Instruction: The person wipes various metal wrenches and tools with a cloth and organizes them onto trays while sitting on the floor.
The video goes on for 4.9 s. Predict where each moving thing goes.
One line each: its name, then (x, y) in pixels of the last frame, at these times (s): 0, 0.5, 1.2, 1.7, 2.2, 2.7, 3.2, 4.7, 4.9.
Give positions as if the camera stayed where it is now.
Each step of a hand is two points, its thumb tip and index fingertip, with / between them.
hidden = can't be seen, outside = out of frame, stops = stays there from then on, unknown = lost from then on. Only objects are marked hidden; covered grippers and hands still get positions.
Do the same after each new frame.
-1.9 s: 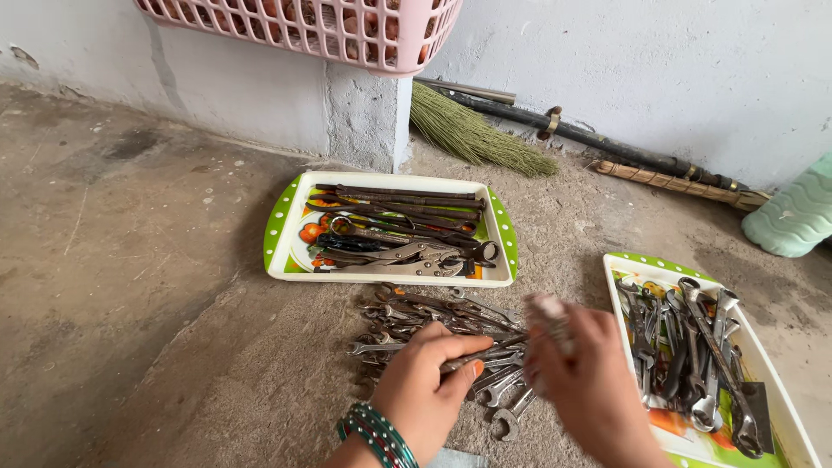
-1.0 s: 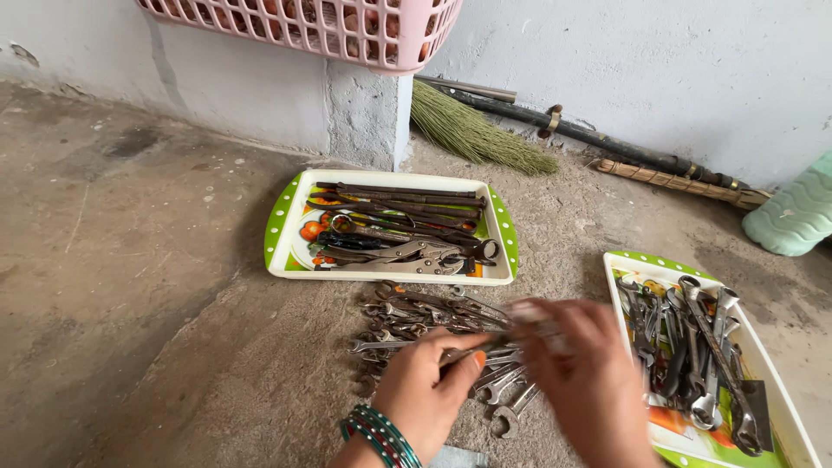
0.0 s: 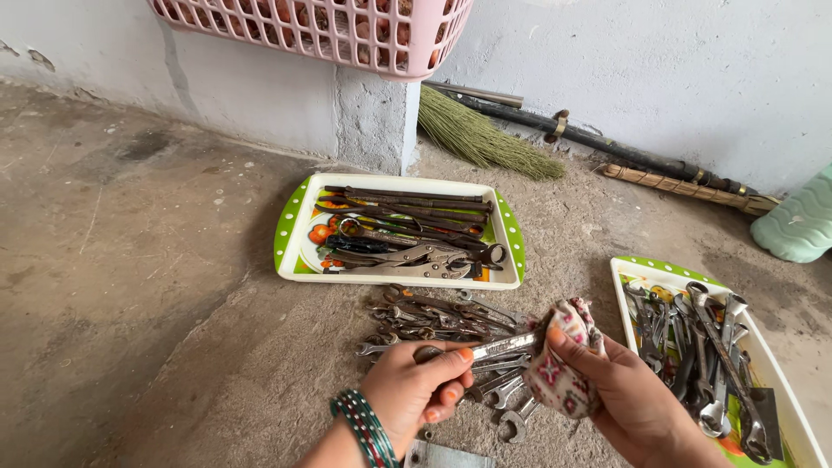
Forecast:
white patterned cloth: (563, 361) (549, 374) (541, 353) (548, 333) (580, 326) (467, 356) (524, 338) (542, 357) (518, 368)
silver combination wrench: (494, 347) (480, 327) (448, 323) (484, 379) (496, 370) (477, 340) (476, 346) (501, 345) (489, 353)
left hand: (465, 355)/(477, 357) (442, 327)/(454, 327) (439, 328)/(460, 353) (439, 319)/(497, 385) (448, 324)/(480, 385) (455, 371)/(449, 344) (457, 367)/(456, 348) (483, 358)/(478, 402) (482, 357)/(479, 396)
right hand: (560, 336)/(547, 339) (542, 341)/(533, 345) (534, 332)/(547, 321) (534, 344)/(554, 304) (568, 322)/(582, 319) (465, 377)/(469, 331) (511, 344)/(519, 309) (532, 332)/(544, 309) (509, 358)/(512, 321)

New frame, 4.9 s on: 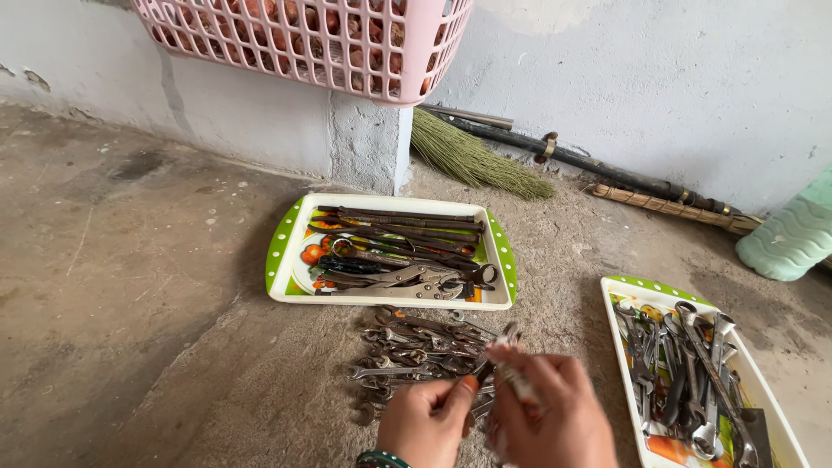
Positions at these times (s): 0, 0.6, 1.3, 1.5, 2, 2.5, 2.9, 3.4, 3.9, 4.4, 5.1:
white patterned cloth: (511, 387) (449, 406) (466, 426) (482, 403) (578, 385) (499, 366) (537, 349) (541, 354) (540, 359) (539, 369) (486, 378)
silver combination wrench: (482, 372) (458, 356) (453, 353) (458, 351) (493, 365) (450, 347) (480, 360) (475, 362) (484, 372) (469, 368) (455, 368)
left hand: (475, 376)/(472, 416) (385, 339)/(458, 366) (435, 353)/(463, 354) (429, 338)/(469, 331) (449, 398)/(438, 382) (429, 340)/(440, 390) (452, 339)/(464, 389) (432, 330)/(456, 385) (455, 346)/(469, 394) (477, 384)/(456, 384) (454, 378)/(451, 367)
right hand: (502, 377)/(505, 340) (448, 438)/(434, 414) (431, 444)/(452, 379) (456, 418)/(462, 358) (570, 346)/(555, 347) (486, 403)/(497, 337) (530, 369)/(529, 319) (531, 372)/(527, 327) (532, 382)/(531, 333) (525, 378)/(527, 336) (479, 410)/(491, 352)

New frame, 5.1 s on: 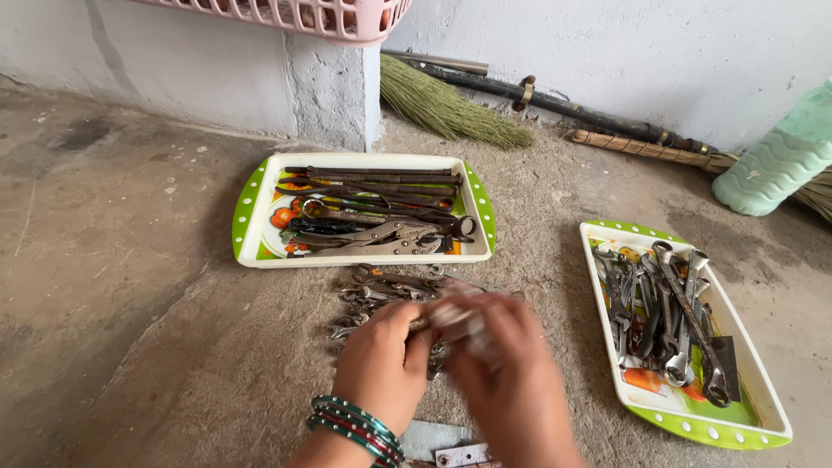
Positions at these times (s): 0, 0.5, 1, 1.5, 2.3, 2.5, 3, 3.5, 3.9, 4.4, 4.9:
white patterned cloth: (462, 325) (531, 312) (511, 319) (463, 328) (508, 306) (445, 329) (460, 326) (521, 310) (502, 326) (479, 365) (479, 365)
silver combination wrench: (432, 319) (449, 310) (454, 331) (422, 322) (440, 304) (437, 340) (437, 367) (453, 348) (460, 341) (455, 353) (644, 276)
left hand: (431, 328)/(428, 318) (419, 311)/(434, 343) (423, 327)/(425, 365) (401, 295)/(405, 354) (438, 316)/(448, 328) (399, 285)/(433, 367) (394, 286)/(446, 385) (425, 305)/(451, 348) (448, 309)/(429, 391) (409, 295)/(437, 357) (537, 287)/(507, 273)
right hand: (456, 357)/(466, 299) (534, 303)/(539, 271) (508, 323)/(522, 280) (444, 357)/(453, 291) (506, 292)/(534, 262) (440, 353)/(448, 311) (463, 340)/(467, 298) (525, 301)/(532, 270) (506, 304)/(513, 279) (474, 352)/(482, 281) (641, 301)/(638, 295)

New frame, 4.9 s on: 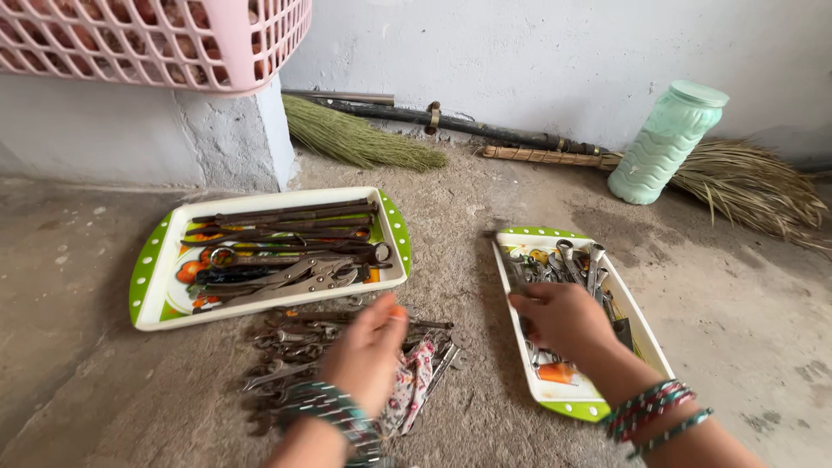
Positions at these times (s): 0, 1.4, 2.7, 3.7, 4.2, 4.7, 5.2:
white patterned cloth: (410, 383) (394, 364) (358, 354) (401, 326) (394, 328) (332, 354) (324, 363)
dark slender ring spanner: hidden hidden (321, 315) (358, 358) (348, 357) (300, 368) hidden
left hand: (405, 311)/(388, 300) (260, 394)/(264, 366) (302, 378)/(306, 348) (334, 382)/(346, 409) (326, 373)/(339, 402) (296, 372)/(299, 376) (301, 366)/(314, 384)
right hand: (515, 304)/(516, 298) (378, 370)/(374, 348) (331, 310)/(320, 319) (365, 331)/(368, 302) (366, 333)/(369, 303) (302, 371)/(307, 329) (309, 388)/(299, 342)

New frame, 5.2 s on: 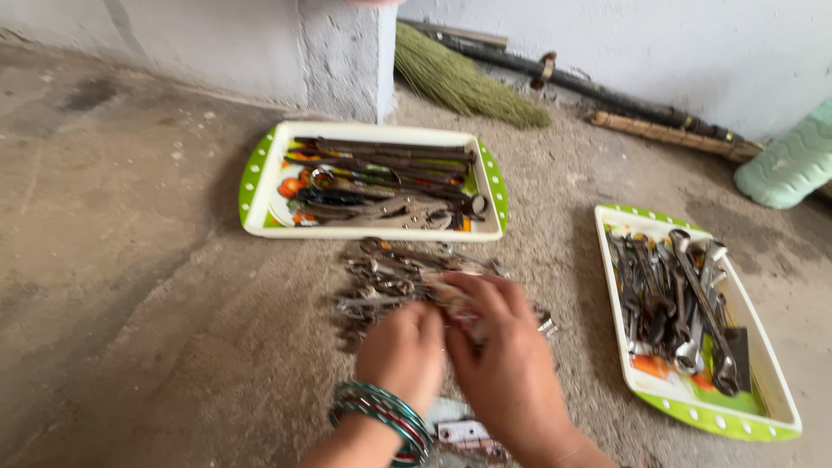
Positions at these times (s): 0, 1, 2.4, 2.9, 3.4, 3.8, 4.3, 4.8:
white patterned cloth: (455, 306) (435, 351) (485, 295) (486, 300) (500, 295) (491, 304) (451, 334) (460, 334)
dark slender ring spanner: hidden hidden (461, 309) (453, 321) (460, 323) (434, 320) hidden hidden
left hand: (437, 303)/(438, 323) (419, 269)/(410, 344) (447, 310)/(455, 347) (415, 274)/(449, 356) (418, 278)/(456, 347) (405, 269)/(414, 351) (410, 277)/(420, 350) (424, 277)/(435, 346)
right hand: (454, 327)/(453, 279) (431, 365)/(428, 319) (474, 300)/(469, 268) (475, 302)/(471, 267) (483, 300)/(485, 261) (454, 306)/(465, 270) (433, 342)/(435, 293) (440, 338)/(447, 290)

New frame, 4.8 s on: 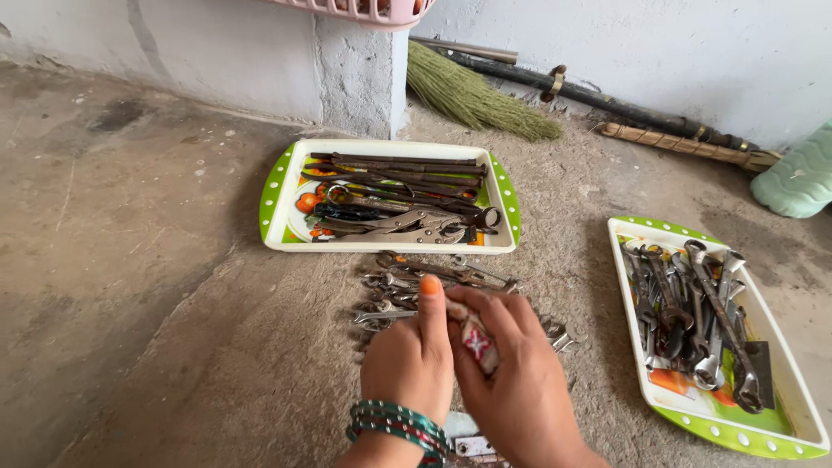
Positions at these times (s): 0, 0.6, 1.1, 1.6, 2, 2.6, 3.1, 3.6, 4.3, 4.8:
white patterned cloth: (473, 338) (511, 315) (723, 397) hidden hidden hidden hidden hidden outside (616, 463)
dark slender ring spanner: hidden (466, 299) (557, 351) hidden hidden hidden hidden hidden (728, 461) (553, 283)
left hand: (438, 282)/(448, 350) (441, 248)/(459, 322) (481, 127)/(494, 343) unknown
right hand: (454, 343)/(460, 295) (495, 331)/(501, 271) (670, 416)/(724, 266) unknown

